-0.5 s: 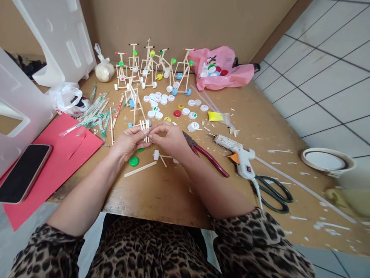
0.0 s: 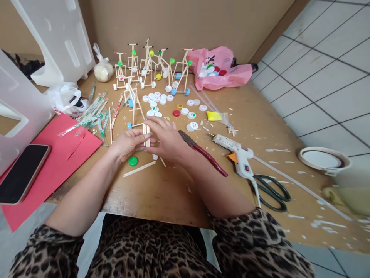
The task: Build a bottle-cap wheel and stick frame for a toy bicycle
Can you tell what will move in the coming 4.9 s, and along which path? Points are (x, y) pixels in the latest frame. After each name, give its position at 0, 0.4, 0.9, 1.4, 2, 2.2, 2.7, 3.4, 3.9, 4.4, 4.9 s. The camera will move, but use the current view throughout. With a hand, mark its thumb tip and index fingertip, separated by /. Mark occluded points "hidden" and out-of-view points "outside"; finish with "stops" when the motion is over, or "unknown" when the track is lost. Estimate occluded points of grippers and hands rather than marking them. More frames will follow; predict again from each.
bunch of short wooden sticks: (146, 134) (147, 137) (148, 135) (147, 137) (108, 150) (110, 154) (118, 148) (122, 154) (119, 157) stops
short wooden stick: hidden hidden hidden (150, 135) (150, 132) (151, 133) (151, 132) (150, 133) (143, 138) (124, 127) (124, 128)
long wooden stick: (139, 168) (139, 168) (139, 168) (139, 168) (139, 168) (139, 168) (139, 168) (139, 168) (139, 168) (139, 168) (135, 175)
left hand: (157, 135)/(152, 136) (156, 137)/(153, 139) (157, 136)/(153, 139) (158, 140)/(151, 143) (108, 151)/(109, 155) (109, 156)/(111, 158) (116, 149)/(119, 149) (118, 155)/(119, 156) (138, 142)/(138, 138) (132, 130)/(127, 124) (134, 131)/(125, 128)
right hand: (140, 148)/(139, 123) (140, 149)/(136, 124) (144, 146)/(137, 123) (146, 131)/(150, 131) (149, 124)/(154, 127) (149, 124)/(155, 127) (147, 125)/(153, 128) (147, 126)/(152, 129) (141, 132)/(147, 132) (141, 143)/(138, 140) (134, 156)/(133, 156)

